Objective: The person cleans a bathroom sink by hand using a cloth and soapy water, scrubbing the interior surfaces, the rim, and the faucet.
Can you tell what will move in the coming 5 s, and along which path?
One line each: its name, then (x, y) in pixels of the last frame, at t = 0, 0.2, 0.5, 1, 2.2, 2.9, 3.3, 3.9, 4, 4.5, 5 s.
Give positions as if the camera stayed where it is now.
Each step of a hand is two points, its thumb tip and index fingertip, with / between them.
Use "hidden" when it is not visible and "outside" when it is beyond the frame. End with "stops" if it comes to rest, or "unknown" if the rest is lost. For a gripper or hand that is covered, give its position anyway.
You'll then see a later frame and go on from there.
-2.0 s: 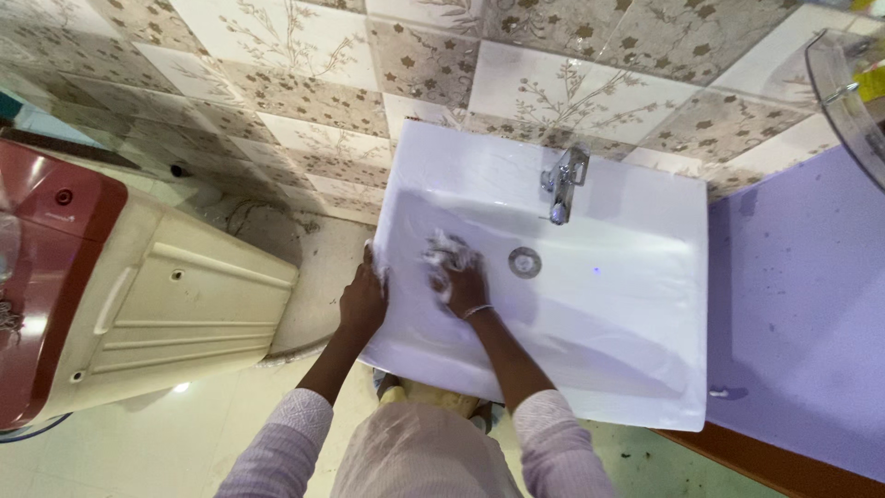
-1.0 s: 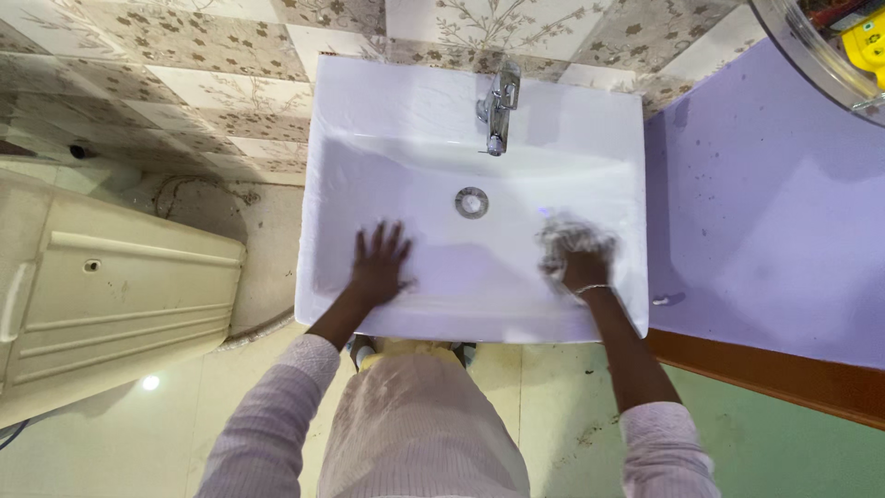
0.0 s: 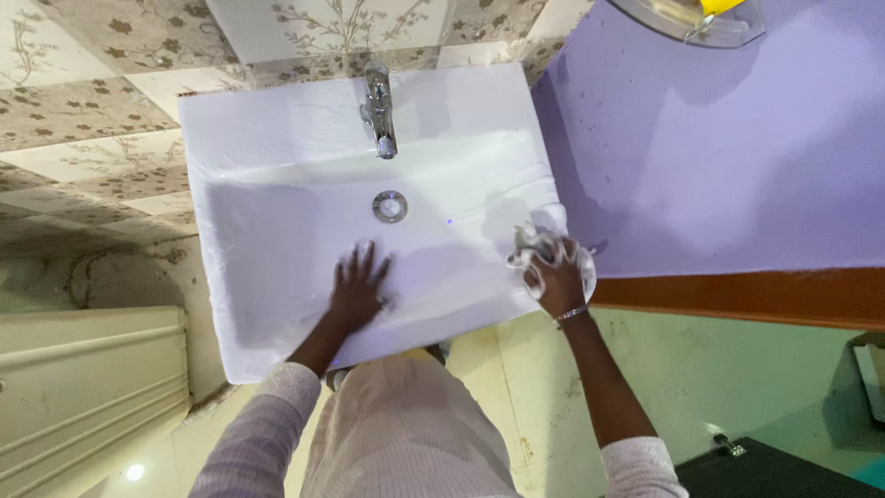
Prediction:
soapy grey cloth: (548, 259) (563, 247) (545, 157) (403, 95) (494, 95) (464, 135) (335, 126) (196, 123) (214, 120) (218, 122) (305, 100)
left hand: (392, 294)/(388, 259) (416, 327)/(429, 304) (275, 310)/(243, 268) (250, 198)/(163, 191) (255, 193)/(155, 156) (255, 195)/(161, 157) (249, 194)/(164, 155) (242, 197)/(195, 182) (238, 198)/(187, 181) (242, 201)/(179, 175) (239, 197)/(181, 177)
right hand: (525, 281)/(522, 258) (527, 264)/(545, 228) (516, 168)/(538, 133) (396, 109)/(394, 75) (467, 90)/(487, 70) (437, 166)/(456, 138) (323, 146)/(342, 117) (211, 139)/(199, 100) (231, 141)/(216, 104) (217, 130)/(211, 104) (289, 115)/(289, 96)

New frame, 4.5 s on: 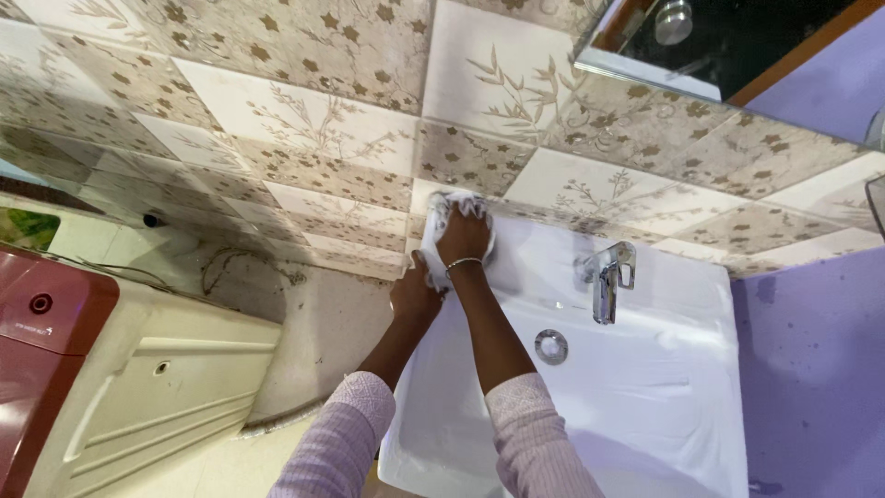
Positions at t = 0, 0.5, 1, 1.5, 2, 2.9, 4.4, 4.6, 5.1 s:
soapy grey cloth: (455, 221) (531, 234) (513, 222) (455, 231) (453, 247) (552, 265) (474, 338) (449, 378) (589, 353)
left hand: (442, 288)/(405, 248) (443, 286)/(409, 251) (441, 286)/(404, 245) (441, 290)/(405, 249) (442, 290)/(409, 252) (444, 286)/(410, 249) (423, 381)/(383, 366) (414, 372)/(387, 358) (452, 376)/(392, 361)
right hand: (452, 227)/(457, 206) (512, 239)/(519, 225) (497, 226)/(497, 219) (459, 228)/(456, 221) (466, 266)/(466, 241) (529, 284)/(539, 264) (462, 369)/(470, 337) (466, 398)/(460, 363) (567, 370)/(578, 349)

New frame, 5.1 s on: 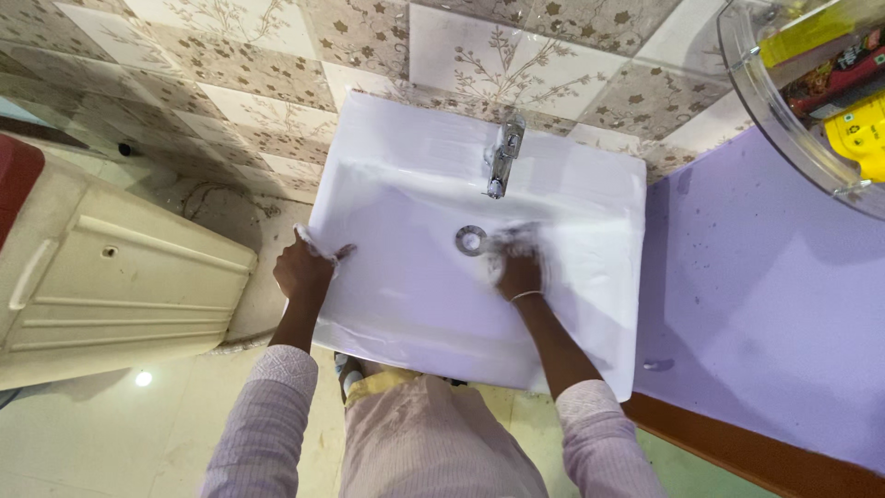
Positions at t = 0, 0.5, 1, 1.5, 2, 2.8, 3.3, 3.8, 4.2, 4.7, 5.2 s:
soapy grey cloth: (516, 249) (484, 251) (480, 261) (476, 263) (483, 285) (472, 248) (473, 247) (477, 247) (478, 248) (477, 258) (521, 297)
left hand: (357, 249)/(302, 239) (364, 241)/(308, 236) (366, 222)/(311, 212) (362, 187)/(317, 173) (354, 176)/(317, 149) (355, 178)/(319, 144) (360, 177)/(317, 142) (357, 176)/(317, 143) (358, 175)/(317, 143) (355, 177)/(319, 146) (387, 220)/(377, 167)
right hand: (494, 265)/(506, 247) (470, 264)/(471, 248) (468, 266)/(464, 256) (463, 266)/(463, 256) (484, 283)/(479, 264) (463, 247)/(480, 229) (465, 247)/(482, 230) (461, 246)/(480, 228) (459, 246)/(478, 229) (463, 258)/(476, 237) (511, 310)/(515, 278)

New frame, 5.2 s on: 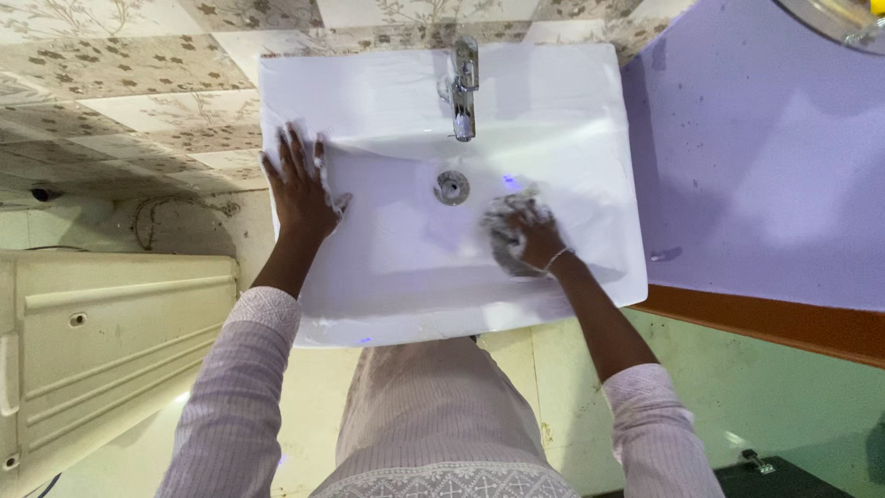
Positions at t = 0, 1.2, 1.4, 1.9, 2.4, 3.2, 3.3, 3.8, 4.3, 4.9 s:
soapy grey cloth: (514, 232) (389, 293) (474, 284) (434, 253) (404, 201) (367, 230) (426, 220) (368, 210) (556, 164) (530, 184)
left hand: (353, 196)/(321, 141) (365, 342)/(352, 292) (433, 334)/(429, 294) (349, 303)/(334, 283) (310, 275)/(275, 276) (289, 180)/(253, 166) (296, 169)/(253, 164) (294, 171)/(249, 150) (293, 166)/(244, 145) (302, 151)/(243, 143)
right hand: (507, 248)/(503, 214) (389, 329)/(367, 294) (459, 321)/(457, 283) (434, 270)/(421, 246) (404, 229)/(394, 190) (400, 230)/(376, 208) (466, 221)/(452, 207) (365, 224)/(369, 197) (521, 170)/(529, 149) (504, 185)/(512, 181)

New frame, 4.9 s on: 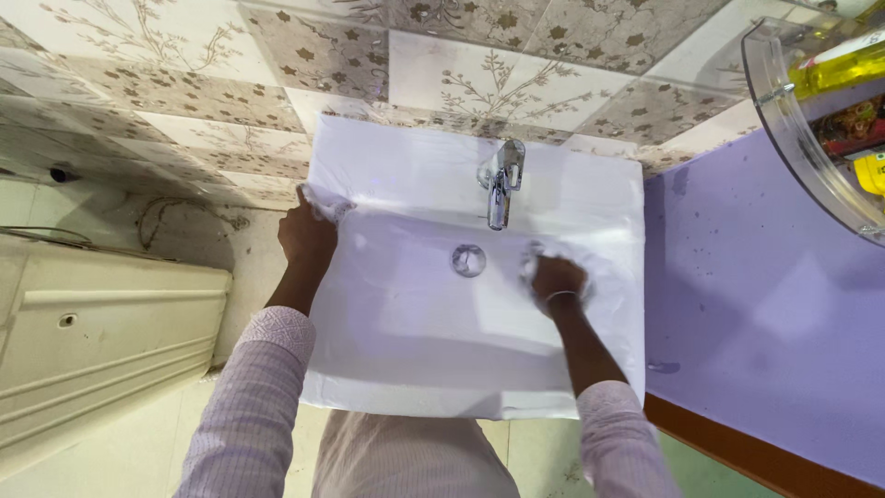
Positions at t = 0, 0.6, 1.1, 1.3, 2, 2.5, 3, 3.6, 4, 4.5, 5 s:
soapy grey cloth: (550, 271) (427, 276) (454, 269) (394, 300) (388, 280) (528, 251) (522, 267) (401, 260) (569, 255) (495, 262) (385, 254)
right hand: (526, 267)/(533, 264) (419, 277)/(430, 267) (435, 284)/(442, 268) (388, 305)/(390, 289) (385, 297)/(389, 272) (510, 257)/(508, 250) (502, 274)/(514, 262) (397, 257)/(407, 239) (532, 258)/(550, 254) (473, 262)/(492, 251) (402, 251)/(401, 240)

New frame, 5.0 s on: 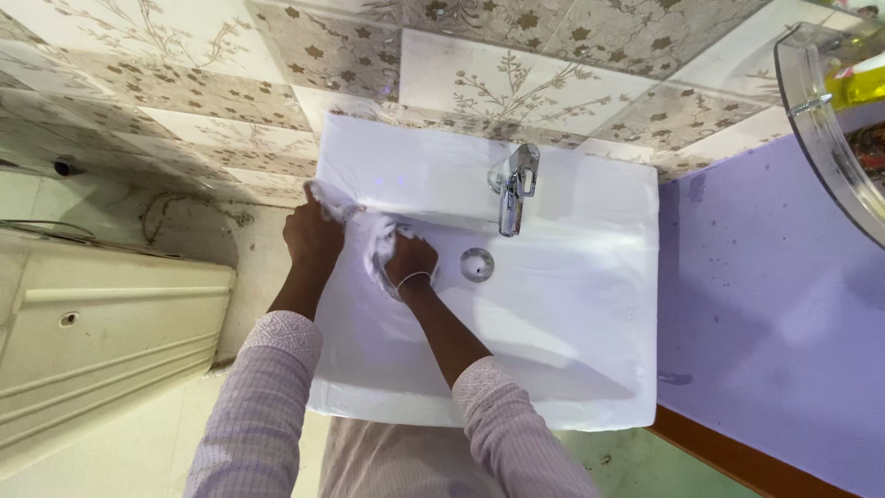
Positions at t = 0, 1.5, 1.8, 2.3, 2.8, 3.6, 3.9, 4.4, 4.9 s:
soapy grey cloth: (390, 253) (421, 262) (490, 270) (441, 297) (621, 287) (503, 285) (532, 324) (579, 392) (579, 392)
left hand: (345, 210)/(299, 184) (355, 206)/(300, 178) (354, 207)/(297, 181) (349, 211)/(303, 182) (357, 200)/(299, 176) (354, 208)/(302, 177) (342, 203)/(300, 172) (363, 248)/(334, 218) outside
right hand: (407, 250)/(406, 239) (416, 263)/(426, 245) (471, 273)/(485, 257) (433, 282)/(448, 266) (631, 278)/(660, 266) (507, 274)/(519, 251) (523, 290)/(534, 267) (544, 369)/(561, 339) (576, 429)/(591, 411)

